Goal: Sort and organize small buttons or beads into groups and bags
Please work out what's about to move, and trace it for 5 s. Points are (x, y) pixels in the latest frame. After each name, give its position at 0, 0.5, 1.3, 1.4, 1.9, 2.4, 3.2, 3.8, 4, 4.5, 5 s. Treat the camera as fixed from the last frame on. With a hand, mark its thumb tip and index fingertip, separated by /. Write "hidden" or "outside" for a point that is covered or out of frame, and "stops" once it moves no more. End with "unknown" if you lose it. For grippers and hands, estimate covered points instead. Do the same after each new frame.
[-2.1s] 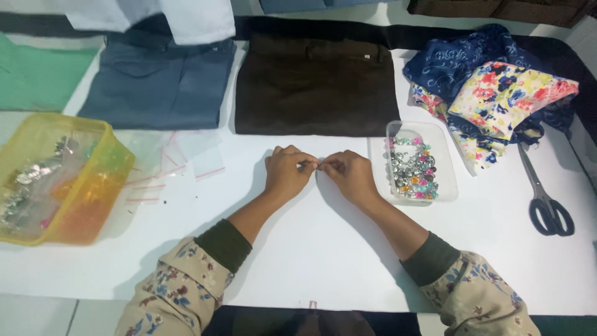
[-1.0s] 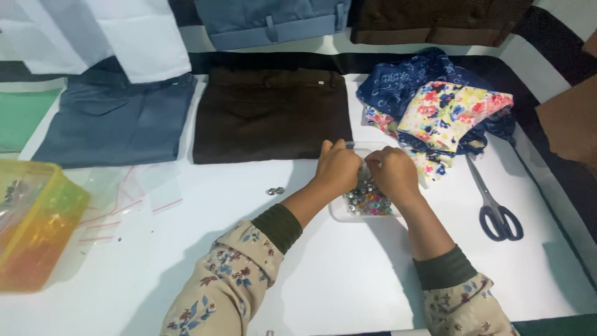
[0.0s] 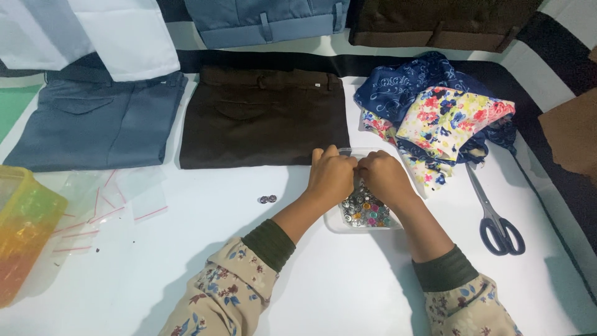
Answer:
silver metal button: hidden hidden (331, 161) (326, 165) (282, 184) (277, 189) (268, 197) (267, 196) (267, 198) stops
silver metal button: hidden hidden (340, 162) (335, 166) (288, 183) (282, 188) (273, 196) (273, 196) (274, 198) (277, 204) (277, 204)
left hand: (349, 172)/(353, 170) (359, 171)/(359, 167) (327, 160)/(332, 156) (323, 163)/(328, 160) (275, 186)/(283, 182) (266, 200)/(265, 193) (259, 203)/(263, 198) (258, 203)/(259, 199) (272, 199)/(271, 193) (347, 187)/(353, 185) (343, 168)/(345, 170)
right hand: (362, 171)/(361, 171) (362, 179)/(363, 175) (345, 162)/(340, 157) (340, 166)/(335, 161) (294, 183)/(288, 177) (266, 197)/(268, 191) (275, 200)/(275, 197) (280, 202)/(275, 193) (319, 181)/(313, 166) (376, 178)/(370, 171) (358, 186)/(354, 183)

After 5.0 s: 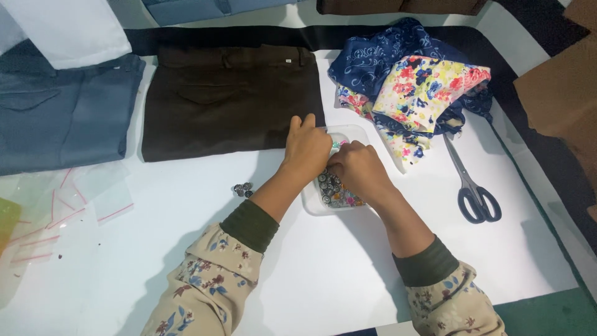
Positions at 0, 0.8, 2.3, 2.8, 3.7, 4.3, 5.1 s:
left hand: (317, 150)/(319, 152) (322, 146)/(324, 151) (333, 147)/(343, 135) (337, 150)/(339, 143) (331, 165)/(333, 162) (333, 170)/(333, 167) (331, 164)/(331, 161)
right hand: (334, 168)/(330, 165) (332, 173)/(331, 170) (344, 141)/(338, 142) (344, 145)/(343, 144) (353, 155)/(346, 151) (348, 184)/(345, 180) (347, 161)/(343, 159)

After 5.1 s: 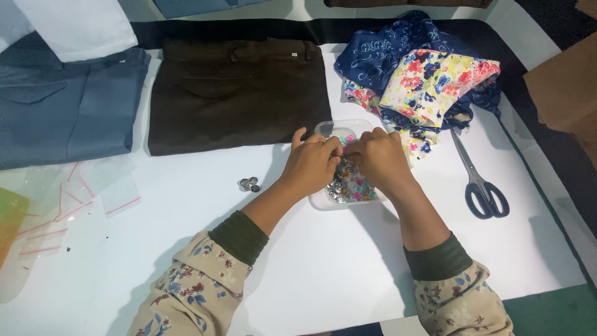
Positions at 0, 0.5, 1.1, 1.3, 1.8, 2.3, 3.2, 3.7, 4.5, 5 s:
silver metal button: hidden hidden hidden (339, 143) (315, 148) (253, 187) (241, 182) (244, 188) (250, 196) (250, 196)
silver metal button: hidden hidden hidden (346, 144) (319, 149) (257, 187) stops
left hand: (337, 160)/(337, 157) (335, 158)/(337, 155) (337, 147)/(340, 142) (338, 144)/(344, 136) (314, 152)/(314, 145) (243, 192)/(247, 185) (239, 189)/(241, 179) (324, 161)/(327, 153) (333, 148)/(334, 151) (334, 151)/(337, 153)
right hand: (353, 157)/(349, 155) (347, 159)/(344, 156) (346, 156)/(342, 152) (348, 148)/(346, 149) (320, 149)/(317, 152) (261, 190)/(263, 185) (272, 186)/(265, 181) (369, 143)/(365, 141) (359, 159)/(355, 155) (358, 159)/(354, 155)

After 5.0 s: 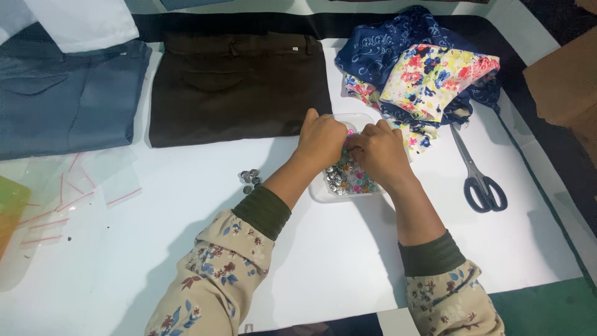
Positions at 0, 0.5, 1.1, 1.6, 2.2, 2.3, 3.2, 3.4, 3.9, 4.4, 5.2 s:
left hand: (331, 145)/(334, 146) (343, 137)/(342, 127) (337, 139)/(339, 132) (338, 147)/(340, 142) (336, 139)/(339, 136) (336, 139)/(340, 137) stops
right hand: (355, 153)/(351, 148) (349, 143)/(347, 136) (357, 147)/(350, 145) (347, 162)/(340, 154) (371, 147)/(369, 142) (375, 148)/(374, 145) (358, 154)/(356, 148) (368, 139)/(364, 136) (360, 145)/(357, 143) (360, 150)/(360, 148) (361, 146)/(356, 143)

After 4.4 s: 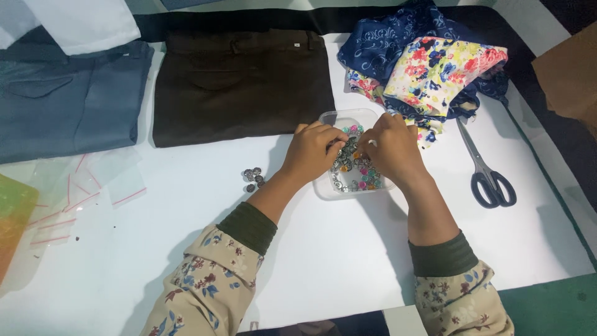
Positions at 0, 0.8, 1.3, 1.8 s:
left hand: (340, 145)/(343, 142) (339, 142)/(343, 138) (336, 133)/(337, 129) (337, 132)/(340, 129)
right hand: (364, 147)/(364, 146) (364, 143)/(359, 141) (335, 161)/(332, 149) (353, 142)/(347, 138)

